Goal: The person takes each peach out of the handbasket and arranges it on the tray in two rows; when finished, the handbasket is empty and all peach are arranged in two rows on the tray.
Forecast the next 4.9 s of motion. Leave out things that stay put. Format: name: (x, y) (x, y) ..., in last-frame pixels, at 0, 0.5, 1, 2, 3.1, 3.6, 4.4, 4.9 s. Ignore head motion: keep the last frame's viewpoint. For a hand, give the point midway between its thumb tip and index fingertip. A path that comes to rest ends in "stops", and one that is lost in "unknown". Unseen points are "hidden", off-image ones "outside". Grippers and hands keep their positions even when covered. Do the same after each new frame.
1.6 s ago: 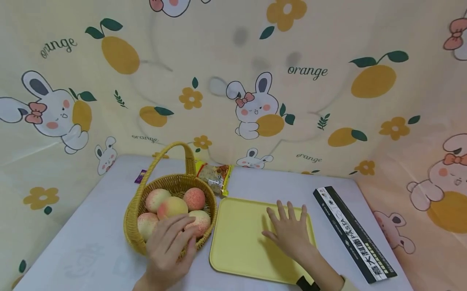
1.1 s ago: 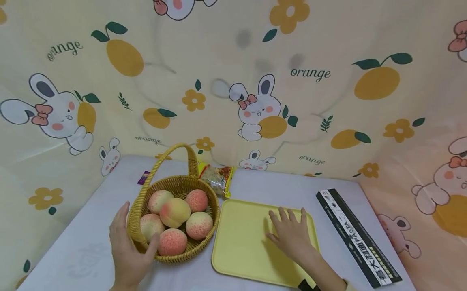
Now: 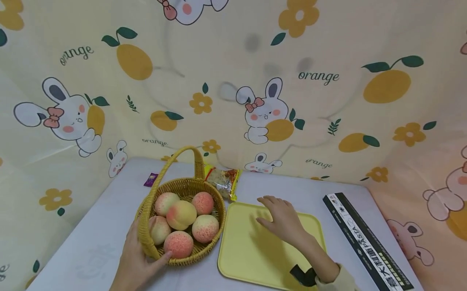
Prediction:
yellow peach with red blush: (181, 215) (181, 215) (181, 215) (181, 215) (181, 216) (181, 216) (180, 215) (181, 206)
right hand: (262, 209) (250, 200) (236, 196) (200, 197) (178, 212) (178, 216) (179, 214) (181, 204)

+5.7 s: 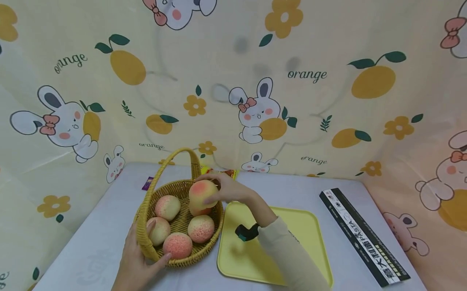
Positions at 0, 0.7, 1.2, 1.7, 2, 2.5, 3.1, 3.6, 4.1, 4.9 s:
yellow peach with red blush: (204, 195) (238, 199) (239, 209) stops
right hand: (204, 191) (239, 196) (242, 207) (242, 210) (243, 210) (243, 210) (236, 194) (210, 193) (201, 197) (200, 202)

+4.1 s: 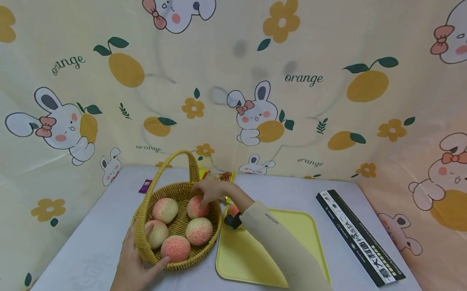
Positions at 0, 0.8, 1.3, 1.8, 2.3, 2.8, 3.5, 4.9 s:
pink speckled peach: (198, 208) (198, 208) (196, 209) (195, 209) (193, 207) (193, 202) (226, 199) (264, 210)
right hand: (199, 199) (198, 204) (196, 207) (194, 210) (192, 206) (194, 200) (226, 196) (266, 207)

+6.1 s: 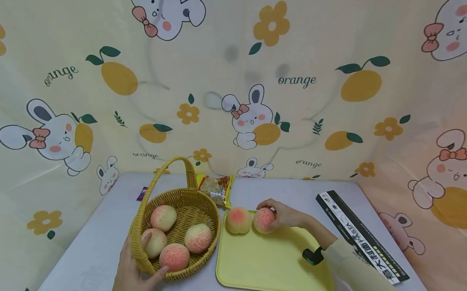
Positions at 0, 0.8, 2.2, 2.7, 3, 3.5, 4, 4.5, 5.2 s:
right hand: (266, 219) (265, 215) (196, 218) (195, 230) (195, 234) (194, 235) (197, 238) (197, 242) (192, 234)

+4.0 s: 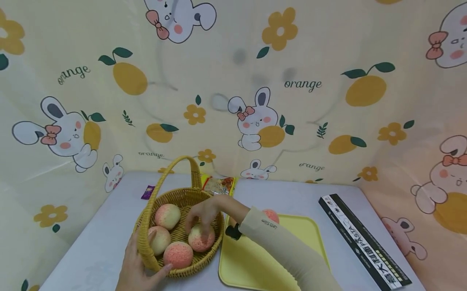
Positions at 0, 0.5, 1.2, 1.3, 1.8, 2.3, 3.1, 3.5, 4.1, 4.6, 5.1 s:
pink and cream speckled peach: (201, 237) (201, 238) (201, 235) (201, 235) (201, 235) (199, 232) (216, 211) (239, 202) (273, 198) (292, 201) (299, 209)
right hand: (201, 237) (201, 241) (196, 233) (199, 236) (200, 235) (199, 230) (219, 206) (244, 197) (278, 193) (297, 197) (305, 204)

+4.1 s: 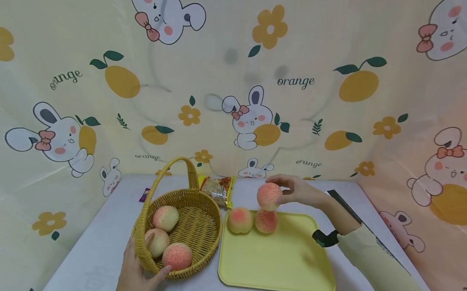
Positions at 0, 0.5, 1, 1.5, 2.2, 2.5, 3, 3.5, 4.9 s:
pink and cream speckled peach: (269, 196) (289, 199) (296, 206) (297, 212) (295, 221) (295, 224) (290, 226) (291, 223) (290, 222)
right hand: (274, 191) (294, 194) (302, 201) (302, 207) (300, 215) (300, 218) (299, 218) (300, 217) (281, 203)

